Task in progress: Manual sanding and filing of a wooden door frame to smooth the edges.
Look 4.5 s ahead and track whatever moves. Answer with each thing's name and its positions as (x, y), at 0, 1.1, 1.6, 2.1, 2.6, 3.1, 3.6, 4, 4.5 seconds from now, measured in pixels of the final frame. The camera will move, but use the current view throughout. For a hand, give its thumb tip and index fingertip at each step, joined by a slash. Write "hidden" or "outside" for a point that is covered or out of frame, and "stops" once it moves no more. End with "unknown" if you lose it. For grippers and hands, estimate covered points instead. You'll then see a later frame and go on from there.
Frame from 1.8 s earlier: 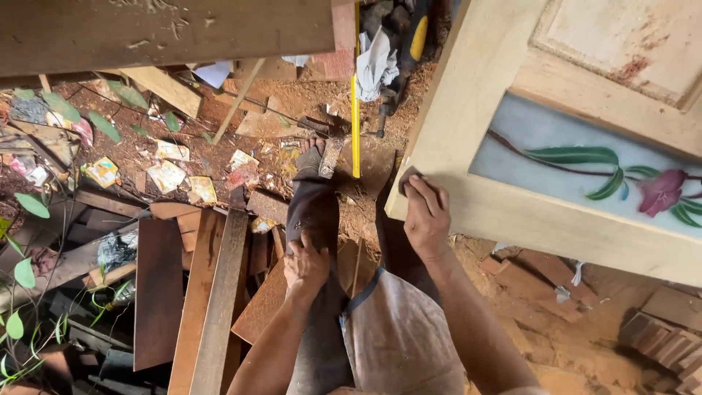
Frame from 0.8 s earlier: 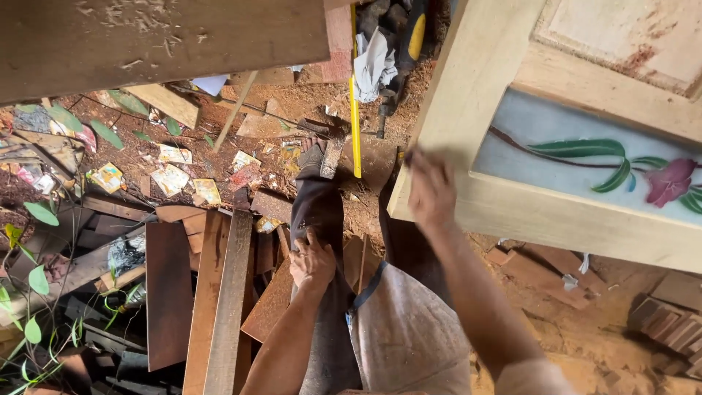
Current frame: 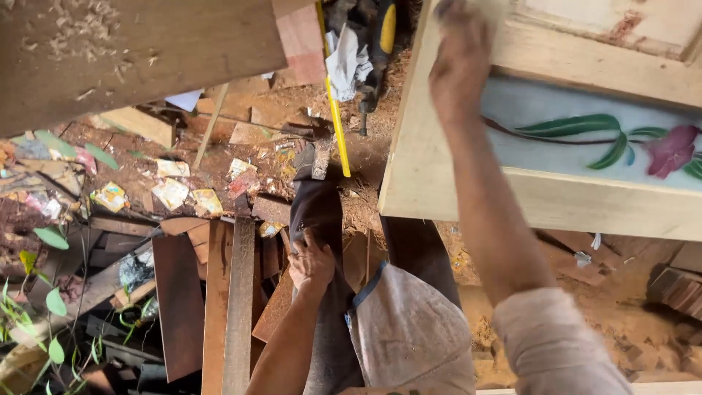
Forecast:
small brown piece of sandpaper: (445, 9) (432, 178) (430, 162) (440, 117) (432, 157) (435, 178) (450, 166) (456, 146) (455, 161)
right hand: (451, 50)/(443, 27) (434, 184)/(428, 173) (428, 174)/(425, 166) (435, 141)/(432, 133) (434, 168)/(429, 160) (433, 185)/(428, 177) (446, 178)/(442, 168) (453, 165)/(449, 155) (452, 173)/(449, 163)

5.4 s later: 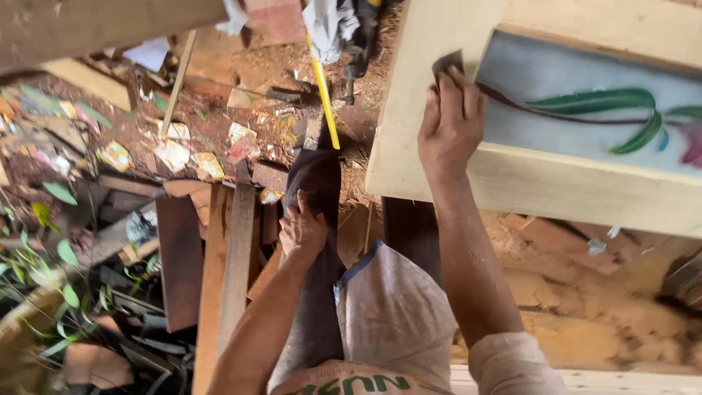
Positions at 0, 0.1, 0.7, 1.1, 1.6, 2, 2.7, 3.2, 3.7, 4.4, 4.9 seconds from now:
small brown piece of sandpaper: (448, 67) (427, 114) (522, 215) (582, 216) (455, 191) (437, 196) (457, 179) (455, 162) (442, 146) (441, 137) (434, 138)
left hand: (320, 214)/(298, 190) (318, 217)/(298, 195) (396, 189)/(355, 160) (515, 189)/(478, 142) (501, 261)/(483, 220) (462, 238)/(444, 205) (475, 216)/(452, 180) (464, 167)/(445, 157) (448, 160)/(433, 144) (451, 156)/(436, 133) (447, 152)/(431, 132)
right hand: (436, 96)/(436, 81) (416, 140)/(418, 127) (519, 223)/(510, 214) (575, 224)/(575, 220) (454, 200)/(452, 192) (466, 224)/(455, 208) (596, 26)/(605, 3) (621, 9)/outside (614, 5)/outside (604, 5)/outside (606, 2)/outside

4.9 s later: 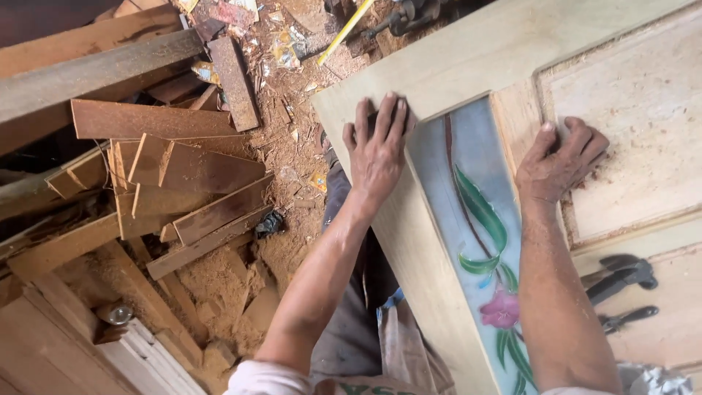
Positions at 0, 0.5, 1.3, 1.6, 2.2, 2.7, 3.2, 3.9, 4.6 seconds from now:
small brown piece of sandpaper: (395, 117) (396, 131) (402, 135) (404, 101) (374, 113) (353, 131) (337, 125) (352, 143) (360, 170)
left hand: (391, 140)/(399, 108) (385, 153)/(397, 115) (394, 147)/(402, 117) (404, 116)/(410, 84) (376, 123)/(367, 94) (360, 138)/(346, 115) (352, 134)/(338, 110) (359, 152)/(347, 129) (360, 174)/(351, 150)

